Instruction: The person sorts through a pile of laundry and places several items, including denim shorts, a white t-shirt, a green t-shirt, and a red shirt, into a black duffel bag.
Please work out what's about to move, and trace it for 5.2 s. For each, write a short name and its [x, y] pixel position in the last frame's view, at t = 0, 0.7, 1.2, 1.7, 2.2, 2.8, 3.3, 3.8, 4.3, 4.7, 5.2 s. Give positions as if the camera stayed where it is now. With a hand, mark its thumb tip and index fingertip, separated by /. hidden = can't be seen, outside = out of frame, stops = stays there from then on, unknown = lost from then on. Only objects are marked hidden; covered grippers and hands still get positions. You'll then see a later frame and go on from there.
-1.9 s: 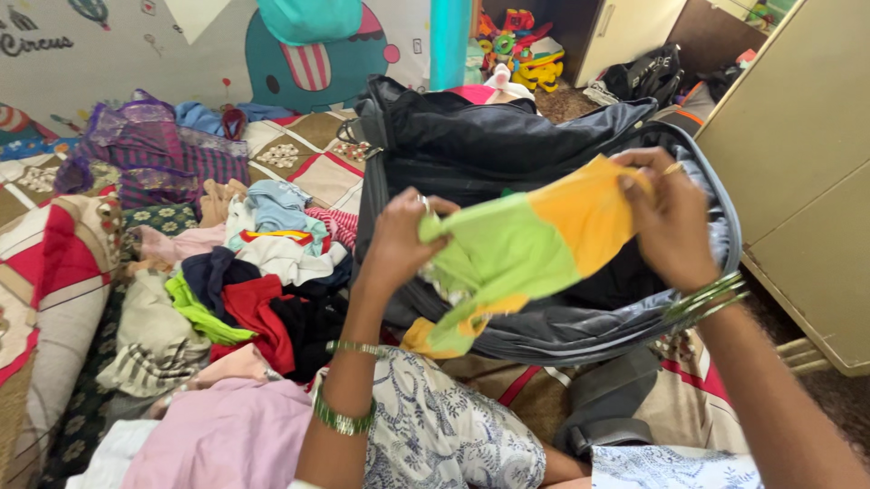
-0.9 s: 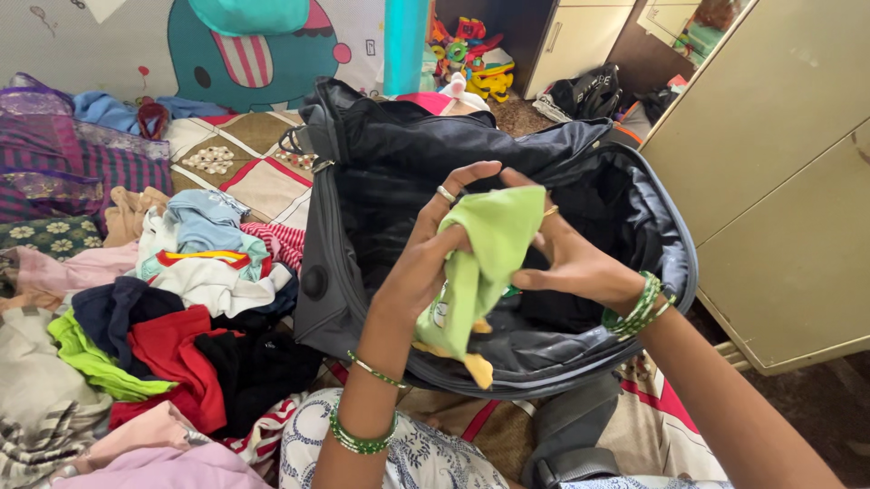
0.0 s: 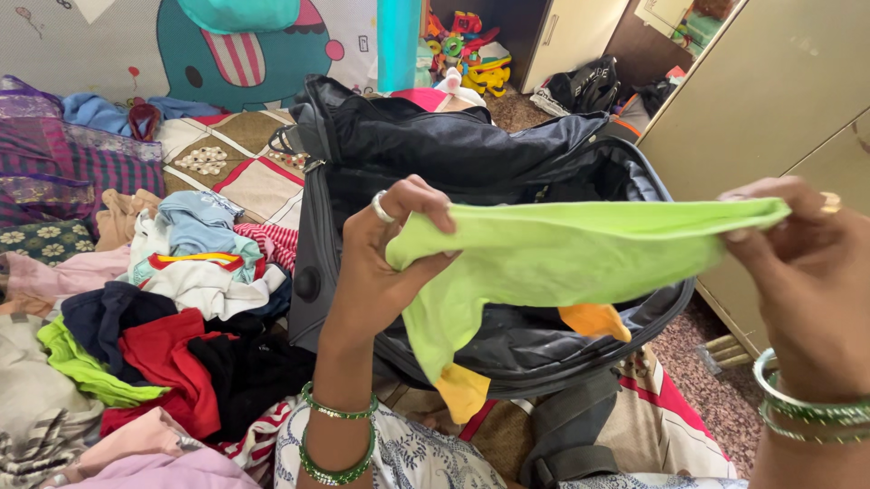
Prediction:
light green t-shirt with orange sleeves: [557, 255] [566, 308] [535, 219] [592, 311] [694, 205] [660, 253] [593, 192] [592, 235] [559, 241] [556, 320] [516, 322]
left hand: [464, 252]/[446, 222] [454, 238]/[443, 207] [571, 256]/[564, 216] [559, 262]/[540, 189] [518, 301]/[536, 269] [582, 319]/[552, 326] [501, 259]/[515, 279] [485, 266]/[523, 283] [509, 277]/[564, 307] [444, 236]/[464, 234] [496, 247]/[532, 232]
right hand: [724, 219]/[730, 209] [686, 194]/[695, 201] [610, 231]/[578, 239] [602, 187]/[635, 173] [848, 38]/[817, 60] [787, 53]/[743, 72] [678, 82]/[690, 91] [637, 155]/[658, 161] [598, 160]/[607, 157] [649, 391]/[636, 350] [494, 251]/[513, 249]

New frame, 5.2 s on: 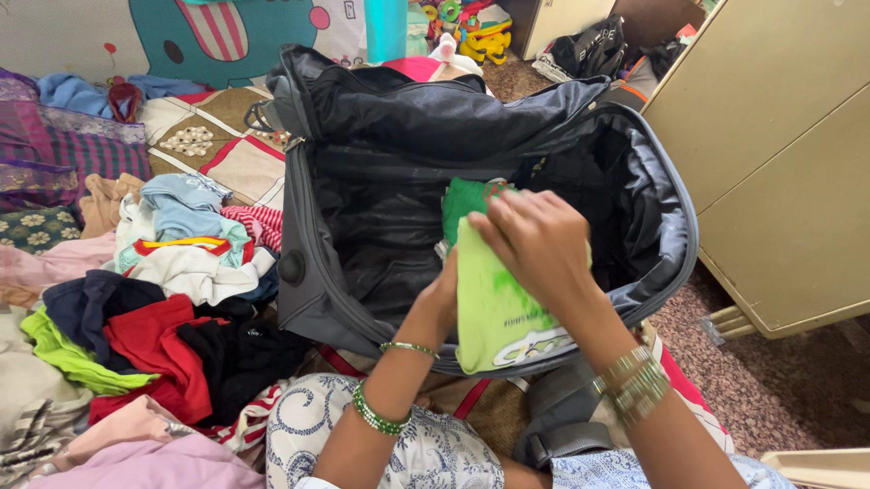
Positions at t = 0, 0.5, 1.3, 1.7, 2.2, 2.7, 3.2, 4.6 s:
light green t-shirt with orange sleeves: [506, 299] [487, 253] [507, 259] [502, 187] [488, 197] stops
left hand: [484, 220]/[522, 203] [462, 229]/[479, 180] [464, 250]/[460, 249] [448, 221]/[447, 198] [471, 254]/[458, 237] [473, 266]/[456, 245] [471, 246]/[433, 240] [489, 246]/[469, 222]
right hand: [478, 225]/[499, 222] [521, 202]/[553, 172] [526, 259]/[524, 236] [523, 213]/[522, 188] [474, 213]/[479, 183] [453, 210]/[465, 187] [454, 215]/[463, 187] [475, 229]/[488, 196]

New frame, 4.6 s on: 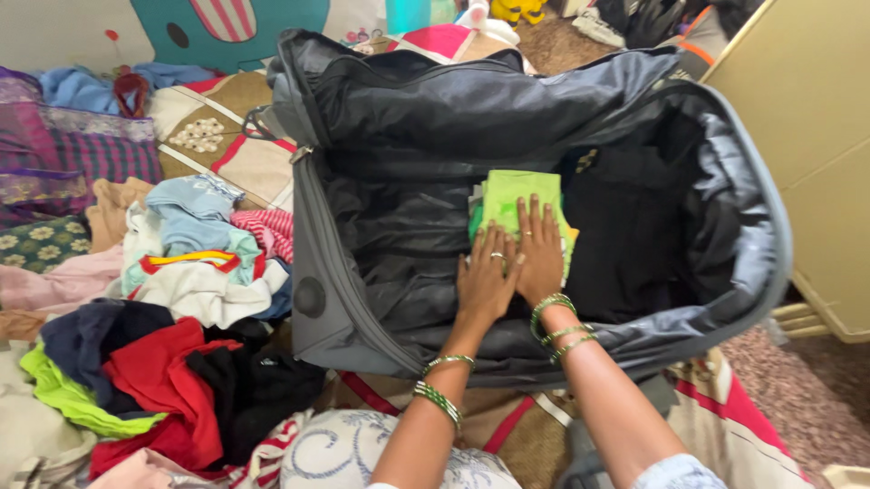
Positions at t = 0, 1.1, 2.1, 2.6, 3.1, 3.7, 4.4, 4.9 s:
light green t-shirt with orange sleeves: [523, 211] [506, 236] stops
red printed shirt: [160, 374] [158, 357] [148, 357] [140, 389] [181, 320] [160, 272] [122, 277] [177, 368]
left hand: [523, 258]/[500, 228] [199, 378]/[176, 364] [171, 372]/[165, 366] [116, 387]/[101, 363] [122, 369]/[107, 352] [42, 273]/outside outside outside/[34, 354]
right hand: [506, 239]/[522, 200] [197, 422]/[182, 391] [206, 392]/[204, 359] [185, 354]/[160, 320] [163, 272]/[158, 239] [197, 220]/[212, 187] [159, 243]/[164, 205] [235, 142]/[210, 101]

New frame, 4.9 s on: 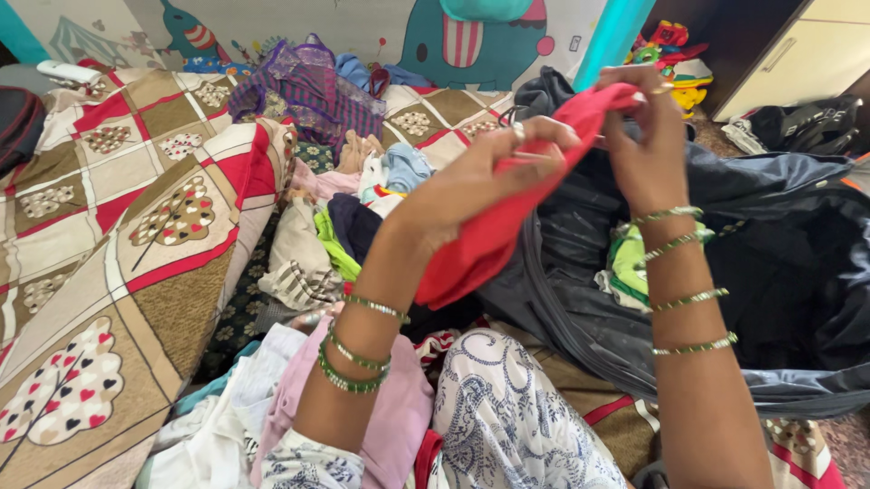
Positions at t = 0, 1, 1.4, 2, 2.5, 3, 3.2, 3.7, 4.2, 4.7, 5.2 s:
red printed shirt: [503, 217] [614, 345] [643, 356] [689, 339] [693, 344] [780, 304] [788, 324] [724, 370] [783, 362] [776, 385] [747, 348]
left hand: [553, 172]/[568, 151] [755, 288]/[740, 262] [770, 310]/[756, 285] [811, 289]/[800, 267] [793, 302]/[789, 285] [605, 190]/[622, 192] [605, 175]/[618, 182] [601, 195]/[612, 187] [827, 312]/[848, 290] [835, 359]/outside [744, 278]/[760, 260]
right hand: [598, 107]/[604, 83] [726, 332]/[741, 316] [771, 350]/[755, 344] [780, 306]/[788, 296] [787, 323]/[759, 302] outside outside outside [851, 319]/[825, 315] outside [799, 396]/[810, 376]

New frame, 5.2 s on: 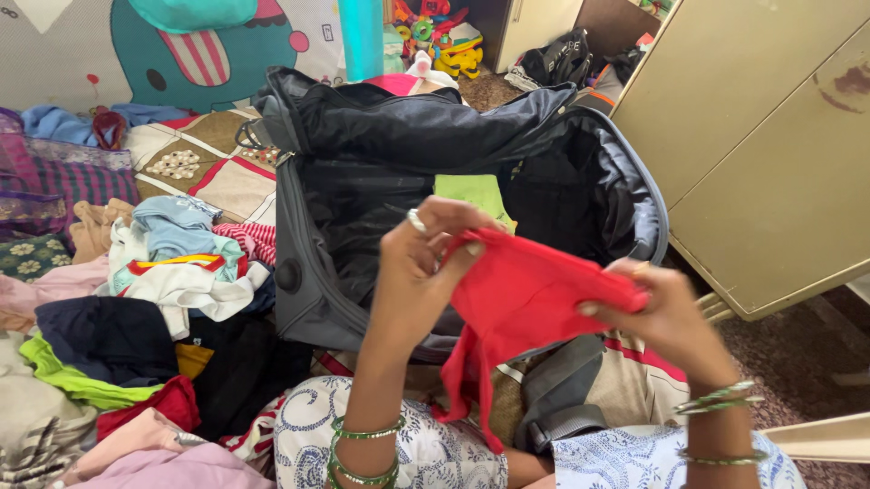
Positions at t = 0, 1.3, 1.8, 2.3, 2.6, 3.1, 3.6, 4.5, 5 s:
red printed shirt: [523, 299] [608, 292] [540, 132] [454, 272] [446, 259] [462, 245] [438, 237] [471, 198] [468, 215]
left hand: [483, 244]/[484, 224] [531, 239]/[584, 262] [455, 224]/[489, 250] [415, 228]/[467, 209] [402, 229]/[450, 210] [411, 220]/[458, 204] [393, 221]/[443, 186] [440, 174]/[453, 174] [474, 216]/[472, 184]
right hand: [583, 315]/[587, 293] [632, 184]/[647, 170] [602, 48]/[622, 10] [492, 339]/[487, 304] [495, 334]/[492, 299] [452, 186]/[459, 168] [412, 221]/[427, 166] [492, 241]/[463, 200] [477, 218]/[482, 192]

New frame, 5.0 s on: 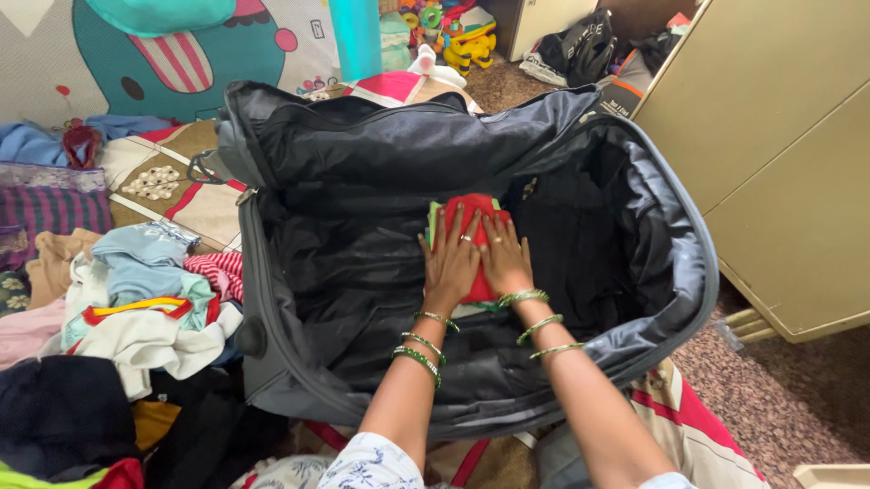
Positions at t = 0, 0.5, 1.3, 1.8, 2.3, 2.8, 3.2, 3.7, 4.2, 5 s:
light green t-shirt with orange sleeves: [434, 220] [434, 220] [434, 220] [434, 220] [435, 215] [430, 215] [435, 215] [463, 280] [492, 282] [483, 299]
stack of folded dark green and white clothes: [473, 307] [473, 307] [473, 307] [438, 289] [430, 282] [433, 284] [420, 303] [375, 306] [391, 301] [380, 316]
left hand: [480, 248]/[476, 210] [475, 249]/[473, 215] [466, 300]/[462, 264] [463, 262]/[425, 259] [448, 255]/[459, 258] [439, 252]/[449, 256] [440, 254]/[450, 259] [382, 244]/[422, 254] [441, 256]/[423, 257] [437, 248]/[427, 241]
right hand: [484, 246]/[489, 216] [475, 258]/[482, 227] [469, 275]/[470, 235] [459, 219]/[471, 197] [478, 240]/[512, 234] [485, 234]/[479, 251] [486, 252]/[482, 262] [487, 244]/[472, 248] [472, 259]/[458, 263] [503, 243]/[483, 238]

